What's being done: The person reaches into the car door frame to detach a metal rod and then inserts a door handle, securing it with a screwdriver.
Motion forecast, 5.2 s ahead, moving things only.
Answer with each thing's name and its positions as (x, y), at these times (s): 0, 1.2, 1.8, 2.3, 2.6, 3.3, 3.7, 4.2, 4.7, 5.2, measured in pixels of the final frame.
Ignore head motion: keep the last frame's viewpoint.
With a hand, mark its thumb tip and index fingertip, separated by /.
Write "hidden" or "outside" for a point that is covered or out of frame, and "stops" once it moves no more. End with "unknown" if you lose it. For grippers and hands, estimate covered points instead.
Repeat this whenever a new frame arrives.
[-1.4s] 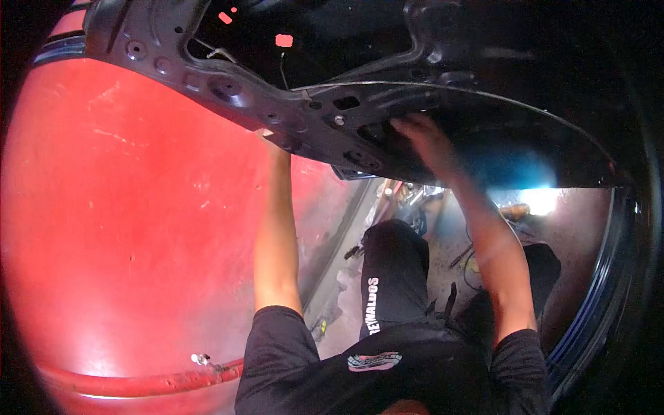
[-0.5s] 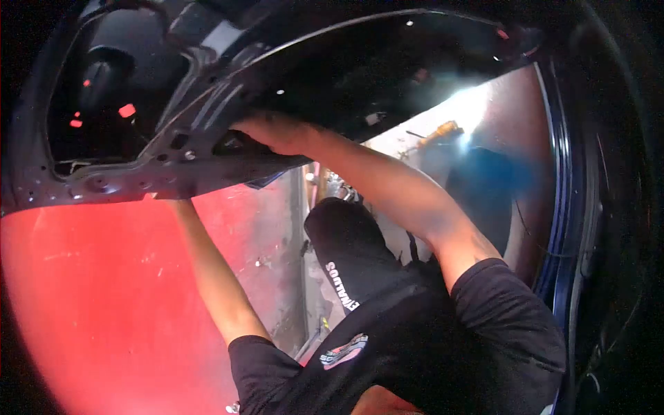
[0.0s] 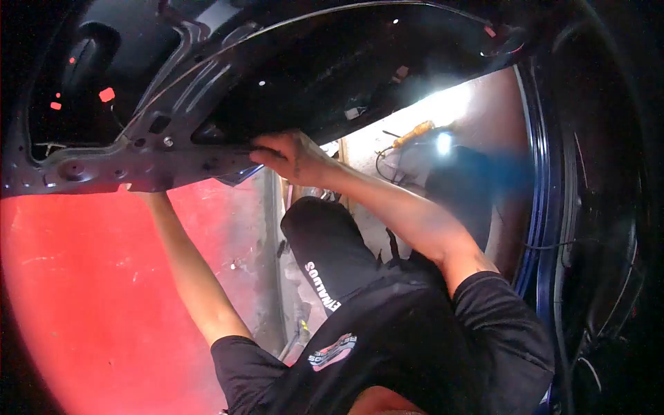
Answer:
right hand: (254, 156)/(263, 155) (418, 69)/(429, 44) unknown

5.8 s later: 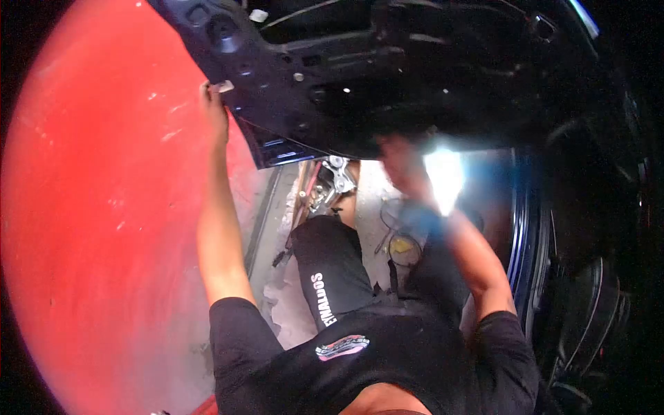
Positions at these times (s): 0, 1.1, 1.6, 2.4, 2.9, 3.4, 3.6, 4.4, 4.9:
left hand: (213, 85)/(216, 80) (222, 75)/(222, 68) (220, 82)/(215, 78) (352, 139)/(360, 115) (343, 135)/(348, 108) (360, 143)/(357, 110) (357, 143)/(355, 108) (372, 143)/(370, 115) (326, 210)/(321, 204)
right hand: (385, 159)/(380, 141) (341, 159)/(349, 132) (339, 156)/(345, 126) (499, 169)/(499, 160) (528, 189)/(537, 183) stops

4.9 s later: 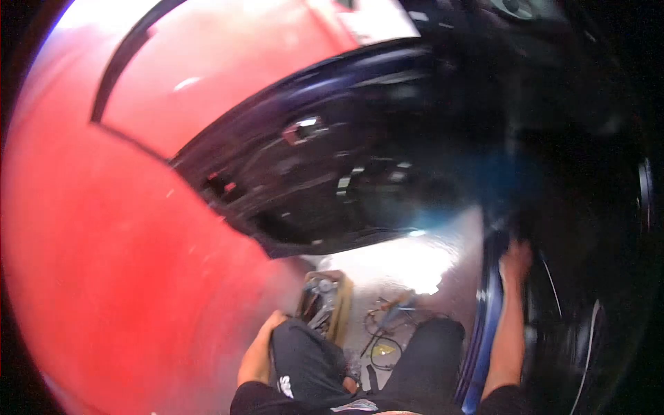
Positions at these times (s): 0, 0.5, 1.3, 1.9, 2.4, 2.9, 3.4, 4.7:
metal window regulator: (323, 298) (323, 298) (323, 298) (323, 298) (323, 298) (323, 298) (323, 298) (326, 314)
left hand: (291, 320)/(292, 316) (280, 311)/(280, 308) (285, 312)/(288, 312) (278, 313)/(279, 315) (276, 313)/(279, 315) (279, 314)/(281, 317) (269, 325)/(272, 325) (303, 339)/(306, 326)
right hand: (510, 253)/(515, 238) (513, 252)/(519, 236) (510, 248)/(515, 234) (507, 249)/(514, 237) (509, 247)/(514, 234) (505, 246)/(512, 231) (504, 245)/(511, 230) (533, 315)/(554, 283)

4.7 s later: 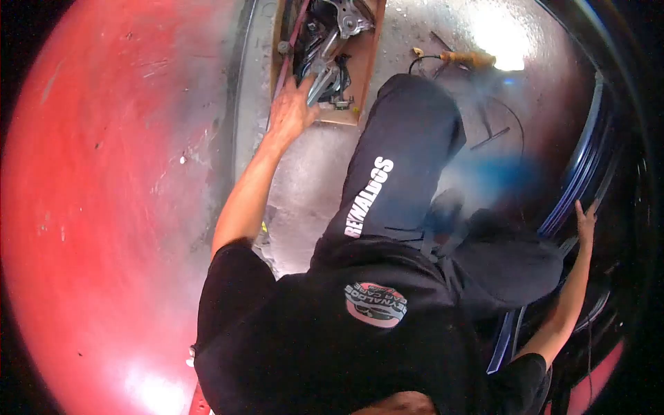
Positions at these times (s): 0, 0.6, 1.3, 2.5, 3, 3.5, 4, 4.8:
small screw: hidden hidden hidden hidden hidden (358, 105) (530, 151) (499, 160)
metal window regulator: (334, 41) (349, 58) (374, 39) stops
left hand: (314, 105)/(312, 75) (318, 108)/(311, 78) (357, 118)/(347, 107) (341, 112)/(332, 112) (323, 100)/(327, 99) (359, 103)/(362, 103) (534, 158)/(524, 149) (493, 158)/(489, 158)
right hand: (579, 202)/(596, 197) (575, 224)/(592, 219) (574, 229)/(591, 224) (572, 239)/(570, 226) (570, 237)/(571, 225) (569, 230)/(578, 220) (580, 223)/(594, 215) (501, 178)/(505, 173)

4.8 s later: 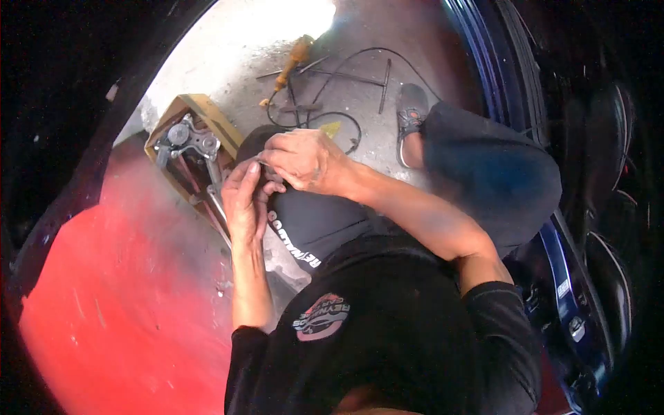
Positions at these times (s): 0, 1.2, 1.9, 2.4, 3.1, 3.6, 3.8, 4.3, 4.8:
long blue-handled screwdriver: hidden hidden hidden (408, 19) (365, 26) (396, 12) (404, 11) outside outside
left hand: (256, 166)/(266, 160) (245, 135)/(246, 132) (353, 16)/(358, 14) outside unknown
right hand: (272, 169)/(273, 161) (495, 2)/outside unknown

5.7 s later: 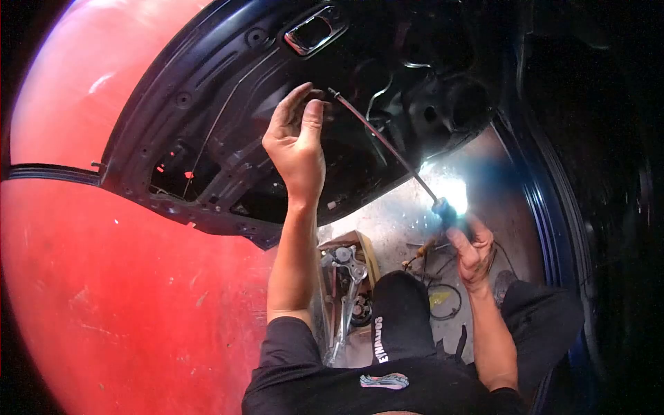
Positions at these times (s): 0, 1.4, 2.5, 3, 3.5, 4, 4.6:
chrome interior door handle with link rod: (314, 30) (349, 75) (347, 79) (355, 101) (352, 116) (344, 122) (344, 122)
long blue-handled screwdriver: (413, 174) (443, 135) (425, 129) (422, 129) (422, 119) (408, 106) (395, 90)
small screw: (332, 91) (376, 43) (328, 37) (328, 43) (317, 37) (296, 42) (286, 43)
left hand: (317, 100)/(310, 86) (335, 94)/(325, 54) (343, 101)/(332, 64) (351, 120)/(348, 83) (357, 118)/(341, 88) (307, 41)/(322, 39) (304, 37)/(313, 35)
right hand: (452, 230)/(449, 211) (479, 201)/(476, 178) (464, 189)/(464, 164) (460, 190)/(460, 158) (459, 177)/(461, 146) (446, 164)/(451, 132) (442, 159)/(426, 117)

